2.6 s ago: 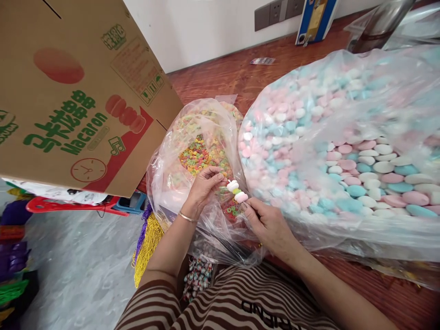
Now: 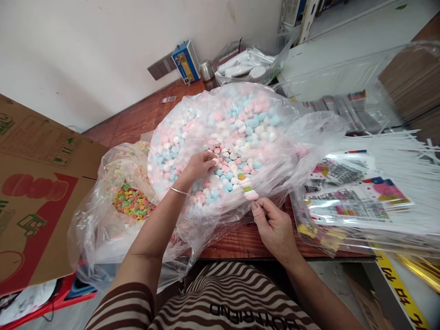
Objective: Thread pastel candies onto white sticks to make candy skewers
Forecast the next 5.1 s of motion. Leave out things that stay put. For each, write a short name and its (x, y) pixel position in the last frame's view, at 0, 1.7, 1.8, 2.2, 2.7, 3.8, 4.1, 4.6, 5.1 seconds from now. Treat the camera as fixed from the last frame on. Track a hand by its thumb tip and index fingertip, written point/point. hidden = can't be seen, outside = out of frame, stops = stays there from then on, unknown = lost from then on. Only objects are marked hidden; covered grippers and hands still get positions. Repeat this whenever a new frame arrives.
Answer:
white stick with pastel candies: (250, 192) (242, 193) (240, 195) (222, 206) (218, 209) (213, 208) (206, 207) (208, 215) (196, 213)
orange ring candy: (242, 177) (234, 178) (231, 180) (212, 192) (208, 196) (208, 195) (200, 196) hidden hidden
pale pink candy: (215, 160) (221, 177) (219, 178) (205, 182) (202, 187) (205, 190) (196, 191) hidden hidden
pale blue candy: hidden hidden hidden hidden hidden hidden hidden (198, 195) (183, 196)
left hand: (217, 162)/(218, 160) (226, 183)/(224, 178) unknown
right hand: (253, 205)/(252, 214) (246, 206)/(245, 214) (243, 208)/(243, 216) (229, 219)/(231, 230) (224, 224)/(225, 232) (218, 222)/(223, 236) (213, 222)/(215, 233) (213, 230)/(212, 238) (205, 231)/(203, 227)

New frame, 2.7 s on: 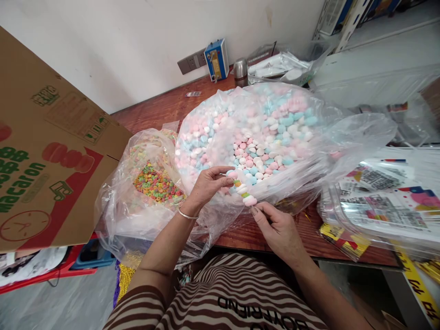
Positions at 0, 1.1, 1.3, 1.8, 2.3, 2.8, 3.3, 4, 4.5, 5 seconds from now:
white stick with pastel candies: (247, 196) (243, 194) (237, 192) (239, 199) (229, 195) (238, 220) (243, 218) (377, 156) (399, 170) outside
orange ring candy: (238, 183) (239, 182) (232, 181) hidden hidden hidden hidden hidden hidden outside
pale pink candy: (232, 174) (236, 176) (229, 175) hidden hidden hidden hidden hidden hidden outside
pale blue candy: hidden hidden hidden (231, 180) (218, 177) (224, 202) (230, 200) hidden hidden outside
left hand: (235, 180)/(234, 169) (235, 176)/(239, 173) (226, 167)/(232, 172) (231, 177)/(234, 169) (223, 176)/(220, 164) (225, 198)/(225, 179) (234, 208)/(229, 179) (281, 208)/(277, 198) (303, 209)/(299, 203) (331, 230)/(333, 226)
right hand: (254, 210)/(252, 219) (247, 208)/(250, 222) (242, 208)/(242, 219) (243, 214)/(240, 222) (236, 214)/(232, 211) (244, 239)/(239, 231) (251, 234)/(241, 230) (370, 166)/(372, 166) (406, 191)/(415, 189) outside

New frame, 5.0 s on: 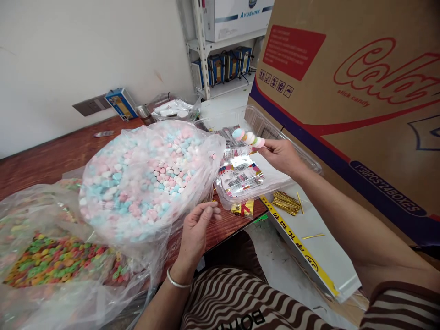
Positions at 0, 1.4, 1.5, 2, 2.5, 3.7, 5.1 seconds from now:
white stick with pastel candies: (252, 140) (177, 198) (180, 196) (173, 197) (166, 193) (180, 217) (184, 214)
clear printed candy wrapper: hidden (154, 221) (153, 223) (152, 219) (151, 214) (138, 217) (140, 214)
orange ring candy: (245, 138) (170, 193) (175, 190) (168, 193) (162, 190) (171, 216) (175, 211)
pale pink candy: (243, 137) (167, 189) (172, 186) (164, 191) (158, 187) (167, 215) hidden
pale blue candy: (238, 135) (162, 185) (168, 180) (159, 187) (154, 183) (161, 215) hidden
left hand: (214, 209)/(219, 206) (166, 212)/(167, 215) (166, 213)/(165, 218) (161, 211)/(163, 214) (154, 203)/(158, 213) (132, 207)/(146, 217) (142, 203)/(143, 213)
right hand: (255, 148)/(254, 154) (168, 223)/(169, 211) (167, 223)/(170, 211) (167, 216)/(169, 213) (161, 211)/(165, 208) (196, 222)/(188, 217) (200, 224)/(197, 221)

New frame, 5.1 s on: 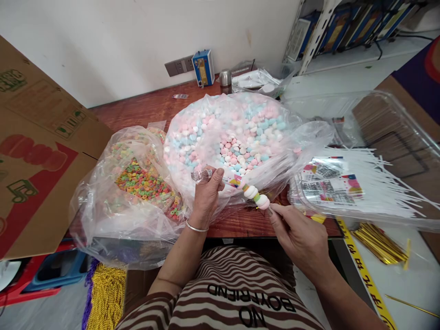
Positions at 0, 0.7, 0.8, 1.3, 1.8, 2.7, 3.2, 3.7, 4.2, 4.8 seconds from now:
white stick with pastel candies: (254, 195) (239, 195) (238, 195) (237, 193) (239, 191) (236, 190) (238, 189) (233, 188) (239, 188) (231, 192)
clear printed candy wrapper: (217, 177) (217, 173) (218, 174) (217, 173) (225, 163) (220, 167) (223, 163) (223, 158) (229, 163) (209, 169)
left hand: (225, 168)/(216, 177) (219, 158)/(226, 163) (222, 159)/(230, 164) (224, 164)/(230, 167) (244, 175)/(244, 180) (218, 152)/(233, 160) (231, 160)/(230, 155) (221, 165)/(227, 152) (234, 172)/(237, 166) (209, 154)/(217, 154)
right hand: (271, 213)/(267, 208) (254, 214)/(249, 214) (251, 211)/(248, 220) (249, 211)/(246, 208) (246, 203)/(244, 209) (252, 207)/(247, 213) (249, 207)/(245, 207) (245, 212)/(237, 211) (252, 209)/(247, 197) (250, 207)/(242, 214)

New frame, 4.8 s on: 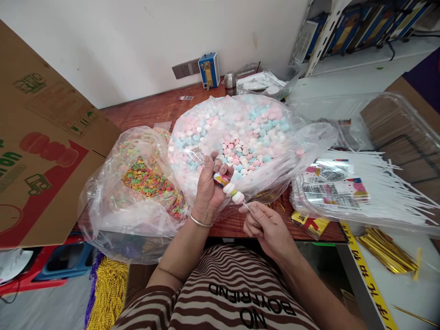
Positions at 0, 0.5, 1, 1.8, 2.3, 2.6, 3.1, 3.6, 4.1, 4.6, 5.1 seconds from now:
white stick with pastel candies: (231, 191) (237, 189) (236, 192) (235, 191) (233, 186) (235, 189) (234, 185) (232, 186) (216, 182) (217, 187) (212, 189)
clear printed candy wrapper: (210, 168) (218, 174) (216, 170) (220, 171) (217, 164) (220, 165) (219, 163) (222, 162) (197, 165) (201, 168) (196, 173)
left hand: (211, 153)/(218, 154) (217, 160)/(227, 162) (221, 161)/(231, 166) (223, 162)/(236, 173) (220, 162)/(223, 160) (219, 163)/(228, 164) (221, 163)/(229, 170) (225, 166)/(235, 174) (204, 163)/(205, 165) (208, 169)/(213, 175) (191, 158)/(199, 154)
right hand: (249, 206)/(241, 213) (250, 207)/(250, 199) (249, 205)/(248, 217) (246, 203)/(243, 212) (244, 203)/(241, 199) (248, 201)/(242, 205) (242, 199)/(242, 196) (239, 198)/(237, 205) (229, 203)/(221, 200) (230, 208)/(226, 199) (232, 204)/(224, 214)

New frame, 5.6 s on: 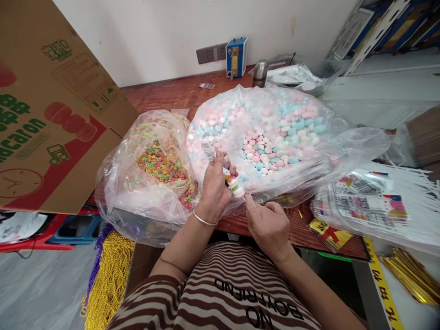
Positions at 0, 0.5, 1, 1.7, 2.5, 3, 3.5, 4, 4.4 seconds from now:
white stick with pastel candies: (233, 185) (235, 185) (234, 182) (239, 184) (235, 180) (242, 176) (240, 183) stops
clear printed candy wrapper: (221, 167) (228, 164) (221, 170) (229, 170) (230, 166) (235, 168) (235, 174) (232, 172) (234, 170)
left hand: (220, 148)/(227, 154) (229, 153)/(237, 157) (227, 156)/(231, 154) (235, 158)/(239, 160) (228, 156)/(237, 162) (223, 154)/(239, 156) (240, 157)/(242, 161) (234, 156)/(234, 164) (236, 156)/(237, 166)
right hand: (249, 207)/(242, 196) (248, 200)/(241, 211) (245, 197)/(242, 200) (246, 201)/(240, 208) (249, 201)/(245, 205) (254, 197)/(251, 206) (246, 201)/(245, 207) (246, 201)/(243, 208) (249, 200)/(248, 185)

